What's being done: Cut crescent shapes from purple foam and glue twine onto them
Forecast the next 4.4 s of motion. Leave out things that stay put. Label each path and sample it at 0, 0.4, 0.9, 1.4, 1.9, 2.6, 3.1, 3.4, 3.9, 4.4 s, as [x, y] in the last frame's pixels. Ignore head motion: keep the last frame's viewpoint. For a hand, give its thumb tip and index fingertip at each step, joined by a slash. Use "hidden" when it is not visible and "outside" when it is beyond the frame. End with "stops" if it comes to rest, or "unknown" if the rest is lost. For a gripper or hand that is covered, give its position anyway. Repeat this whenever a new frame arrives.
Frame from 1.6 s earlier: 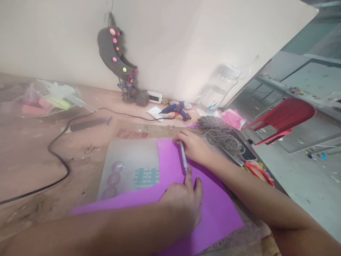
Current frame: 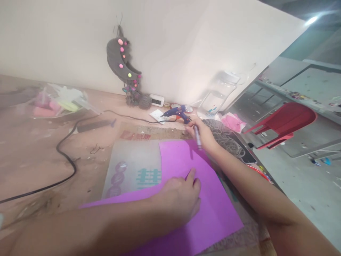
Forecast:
lilac mechanical pencil: [198, 137] [207, 137] [191, 132] [189, 134] [188, 134] [190, 133] [190, 133] [192, 132] [192, 132] [202, 133]
left hand: [198, 199]/[196, 183] [196, 199]/[194, 185] [197, 201]/[197, 182] [197, 202]/[198, 184] [197, 205]/[197, 183] [196, 204]/[198, 184] [196, 203]/[198, 186] [196, 203]/[198, 186] [197, 202]/[198, 187] [196, 203]/[196, 190]
right hand: [186, 128]/[188, 127] [193, 128]/[184, 135] [172, 135]/[180, 137] [170, 136]/[178, 138] [171, 136]/[179, 139] [173, 136]/[181, 138] [174, 137]/[182, 138] [175, 136]/[183, 138] [177, 138]/[184, 139] [184, 126]/[184, 130]

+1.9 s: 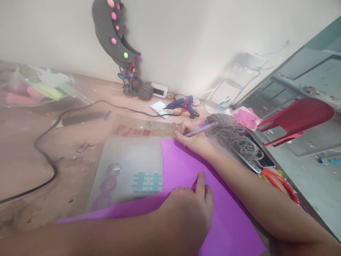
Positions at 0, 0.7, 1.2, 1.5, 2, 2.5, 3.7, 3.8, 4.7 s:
lilac mechanical pencil: [197, 131] [199, 130] [200, 130] [202, 129] [202, 130] [215, 131] [197, 151] [192, 150] [203, 146]
small grey eraser: [191, 129] [191, 129] [191, 129] [191, 129] [191, 129] [191, 129] [179, 142] [176, 140] [183, 144]
left hand: [206, 218]/[206, 189] [205, 218]/[207, 192] [206, 217]/[206, 194] [205, 217]/[206, 194] [206, 215]/[206, 195] [205, 215]/[204, 198] [206, 217]/[206, 196] [205, 220]/[205, 200] [207, 218]/[208, 194]
right hand: [175, 133]/[186, 137] [178, 133]/[187, 135] [179, 134]/[189, 136] [181, 133]/[190, 135] [183, 135]/[192, 137] [192, 122]/[192, 126] [180, 142]/[179, 141] [179, 139]/[179, 138] [181, 144]/[182, 144]

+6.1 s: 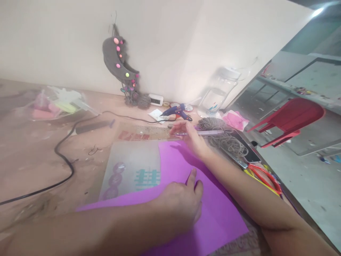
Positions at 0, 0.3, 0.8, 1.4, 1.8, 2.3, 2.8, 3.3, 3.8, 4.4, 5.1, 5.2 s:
lilac mechanical pencil: [201, 133] [196, 132] [190, 134] [188, 135] [189, 134] [188, 135] [191, 134] [190, 134] [192, 137] [187, 136] [188, 155] [184, 156]
left hand: [197, 205]/[191, 200] [194, 205]/[191, 202] [198, 205]/[198, 197] [197, 208]/[198, 196] [196, 207]/[196, 197] [194, 210]/[195, 203] [195, 208]/[195, 201] [195, 208]/[195, 201] [197, 207]/[199, 197] [198, 204]/[199, 183] [198, 206]/[197, 200] [197, 206]/[195, 200]
right hand: [185, 125]/[175, 129] [176, 129]/[177, 136] [169, 135]/[177, 139] [170, 135]/[177, 139] [173, 136]/[180, 138] [169, 136]/[177, 140] [174, 136]/[181, 139] [172, 135]/[180, 139] [179, 127]/[176, 127] [174, 132]/[172, 128] [176, 141]/[170, 144] [176, 140]/[170, 142]

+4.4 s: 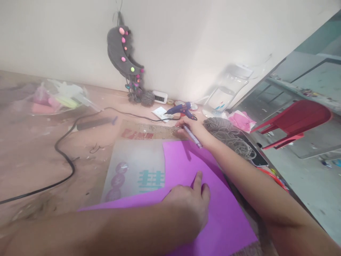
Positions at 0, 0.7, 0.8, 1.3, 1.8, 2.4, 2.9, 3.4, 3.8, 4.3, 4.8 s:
lilac mechanical pencil: [192, 136] [193, 156] [189, 158] [186, 156] [196, 136] stops
left hand: [203, 209]/[204, 186] [203, 211]/[201, 203] [203, 210]/[200, 203] [202, 210]/[201, 201] [202, 211]/[200, 202] [206, 210]/[208, 190] [205, 210]/[208, 191] [206, 211]/[208, 196] [206, 210]/[208, 191] [205, 210]/[207, 195] [205, 209]/[207, 192]
right hand: [178, 131]/[177, 128] [180, 141]/[175, 144] [181, 140]/[175, 142] [182, 138]/[175, 139] [183, 128]/[181, 124] [176, 135]/[184, 138] [176, 135]/[183, 138] [178, 136]/[185, 138] stops

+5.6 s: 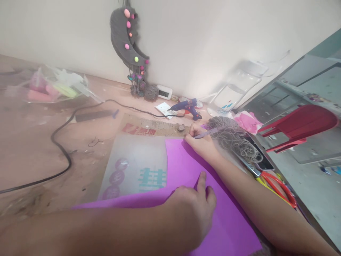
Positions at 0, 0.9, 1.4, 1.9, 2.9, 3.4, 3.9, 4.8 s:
lilac mechanical pencil: [206, 133] [205, 143] [198, 149] [195, 151] [213, 135] [205, 130] [227, 119] [236, 144]
small grey eraser: [181, 128] [184, 134] [180, 140] hidden hidden [183, 129] stops
left hand: [205, 214]/[207, 197] [208, 212]/[208, 187] [207, 213]/[209, 188] [203, 213]/[207, 192] [203, 210]/[206, 187] [204, 213]/[205, 202] [216, 175]/[213, 174] [210, 172]/[215, 175]
right hand: [187, 137]/[194, 138] [185, 136]/[184, 134] [181, 141]/[178, 142] [184, 137]/[180, 138] [199, 121]/[185, 129] [178, 130]/[186, 134] [208, 113]/[211, 128] [271, 95]/[263, 129]

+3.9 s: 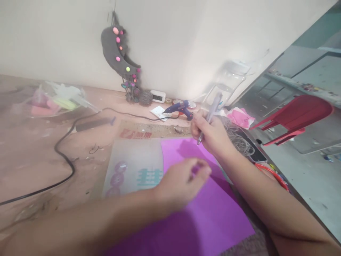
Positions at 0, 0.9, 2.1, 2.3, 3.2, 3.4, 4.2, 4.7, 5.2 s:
lilac mechanical pencil: [209, 117] [219, 139] [218, 140] [219, 140] [219, 139] [219, 139] [204, 124] [195, 136] [190, 131]
left hand: [206, 169]/[205, 169] [200, 167]/[205, 169] [202, 167]/[205, 173] [202, 167]/[205, 173] [202, 168]/[205, 174] [202, 167]/[205, 173] [204, 206]/[204, 191] [198, 208]/[201, 197] [204, 208]/[206, 184]
right hand: [191, 114]/[198, 127] [240, 95]/[239, 124] [232, 102]/[239, 121] [233, 102]/[239, 120] [234, 101]/[240, 121] [234, 101]/[240, 121] [196, 114]/[185, 126] [175, 131]/[179, 132] [171, 131]/[179, 134]

